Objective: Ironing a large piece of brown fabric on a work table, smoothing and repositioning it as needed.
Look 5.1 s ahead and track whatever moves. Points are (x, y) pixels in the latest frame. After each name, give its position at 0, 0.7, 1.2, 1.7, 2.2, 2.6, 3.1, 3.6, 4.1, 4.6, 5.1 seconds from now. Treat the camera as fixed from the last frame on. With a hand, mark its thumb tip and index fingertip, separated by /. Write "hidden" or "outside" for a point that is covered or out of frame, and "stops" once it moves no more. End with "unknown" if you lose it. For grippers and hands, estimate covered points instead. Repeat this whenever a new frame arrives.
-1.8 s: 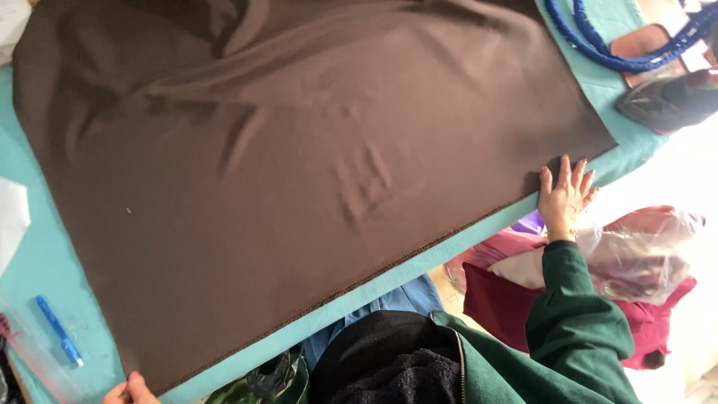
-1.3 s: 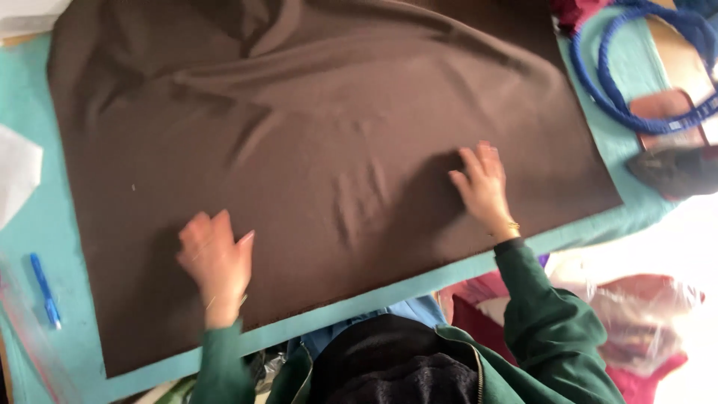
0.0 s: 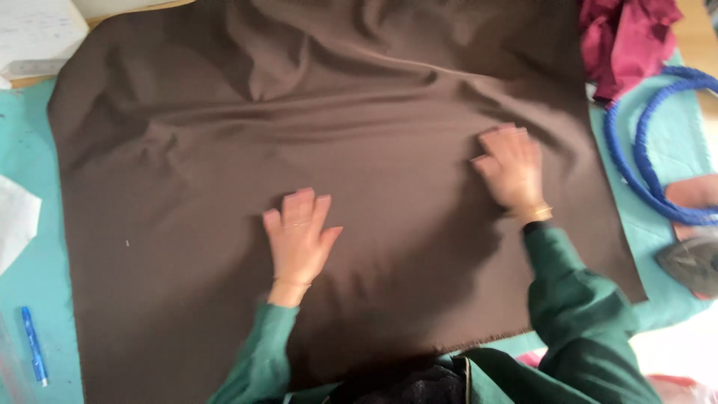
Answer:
steam iron with blue-wrapped hoses: (693, 266) (693, 266) (658, 290) (397, 265) (356, 252) (352, 256) (387, 285) (396, 310) (340, 247) (349, 237) (348, 236)
large brown fabric: (342, 174) (317, 191) stops
left hand: (338, 227)/(323, 198) (380, 368)/(373, 336) (398, 373)/(400, 363) (405, 373)/(402, 351) (403, 379)/(401, 352) (402, 379)/(402, 351) (404, 380)/(403, 348) (397, 384)/(397, 354) (372, 374)/(378, 347) (367, 361)/(371, 335) (369, 361)/(373, 335)
right hand: (475, 163)/(482, 136) (703, 267)/outside (665, 267)/(662, 275) (403, 248)/(415, 241) (328, 239)/(358, 216) (325, 245)/(352, 216) (361, 279)/(390, 253) (370, 303)/(380, 260) (300, 251)/(327, 223) (304, 244)/(331, 215) (301, 243)/(326, 205)

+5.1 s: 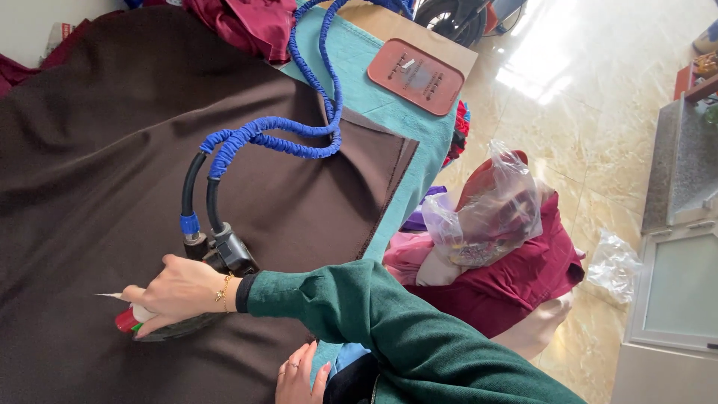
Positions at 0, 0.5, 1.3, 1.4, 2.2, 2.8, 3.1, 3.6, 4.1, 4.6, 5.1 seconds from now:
steam iron with blue-wrapped hoses: (182, 295) (180, 293) (185, 292) (185, 292) (192, 291) (219, 295) (270, 306) (211, 320) (208, 322) (255, 318) (256, 351)
left hand: (327, 364)/(315, 344) (331, 362)/(319, 340) (333, 360)/(318, 338) (331, 361)/(314, 339) (337, 357)/(317, 339) (333, 368)/(312, 356) (322, 382)/(300, 372) (315, 380)/(295, 370) (318, 383)/(298, 372) (315, 400)/(292, 390) outside
right hand: (136, 340)/(138, 292) (137, 340)/(147, 296) (142, 340)/(150, 293) (143, 339)/(151, 293) (152, 324)/(133, 284) (188, 311)/(201, 279) (259, 331)/(255, 297) (193, 346)/(197, 308) (191, 350)/(185, 309) (245, 348)/(244, 310) (250, 387)/(248, 349)

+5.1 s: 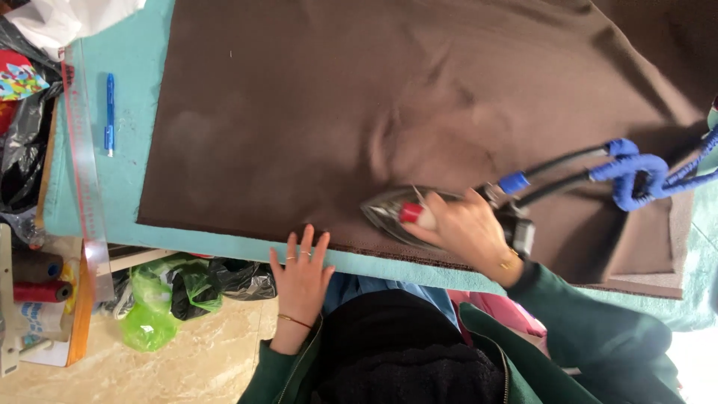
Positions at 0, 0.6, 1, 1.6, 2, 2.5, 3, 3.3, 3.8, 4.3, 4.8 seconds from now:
steam iron with blue-wrapped hoses: (438, 222) (403, 193) (406, 196) (448, 230) (372, 160) (364, 154) (412, 217) (419, 226) (420, 227) (449, 192) (404, 103)
left hand: (331, 267)/(326, 234) (319, 263)/(305, 234) (320, 208)/(302, 182) (222, 197)/(192, 181) (218, 197)/(187, 186) (217, 195)/(187, 185) (218, 197)/(187, 185) (216, 196)/(187, 187) (215, 197)/(187, 187) stops
right hand: (405, 228)/(435, 213) (372, 197)/(399, 176) (374, 205)/(403, 185) (420, 235)/(449, 216) (334, 157)/(369, 142) (326, 149)/(359, 129) (376, 223)/(406, 207) (387, 233)/(413, 214) (392, 242)/(413, 218) (421, 189)/(450, 169) (373, 70)/(408, 78)

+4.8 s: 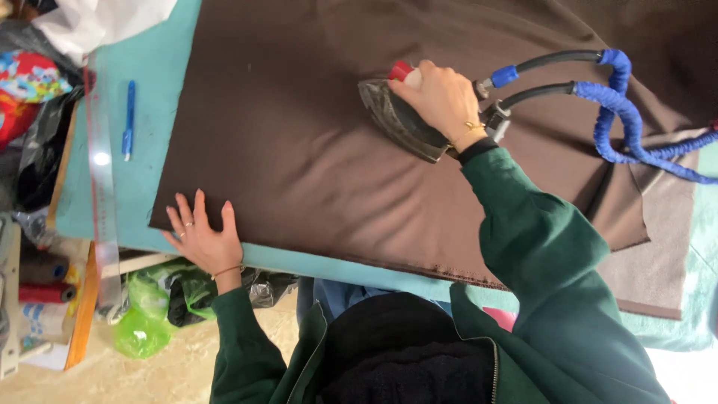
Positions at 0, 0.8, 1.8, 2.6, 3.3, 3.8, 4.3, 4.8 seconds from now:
steam iron with blue-wrapped hoses: (420, 116) (334, 132) (404, 216) (447, 244) (430, 172) (425, 238) (408, 226) (431, 237)
right hand: (392, 83)/(425, 92) (289, 118)/(328, 105) (375, 221)/(399, 204) (420, 252)/(451, 237) (396, 163)/(429, 147) (391, 255)/(419, 230) (377, 237)/(405, 220) (401, 249)/(431, 230)

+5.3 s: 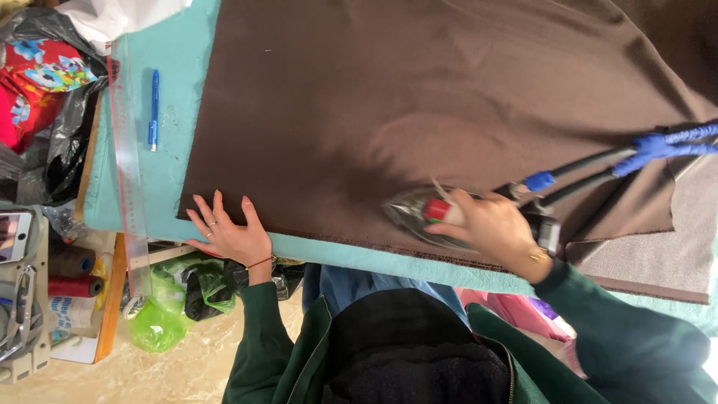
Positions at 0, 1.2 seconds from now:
steam iron with blue-wrapped hoses: (462, 220) (379, 169)
right hand: (429, 234)/(457, 210) (343, 165)/(372, 150)

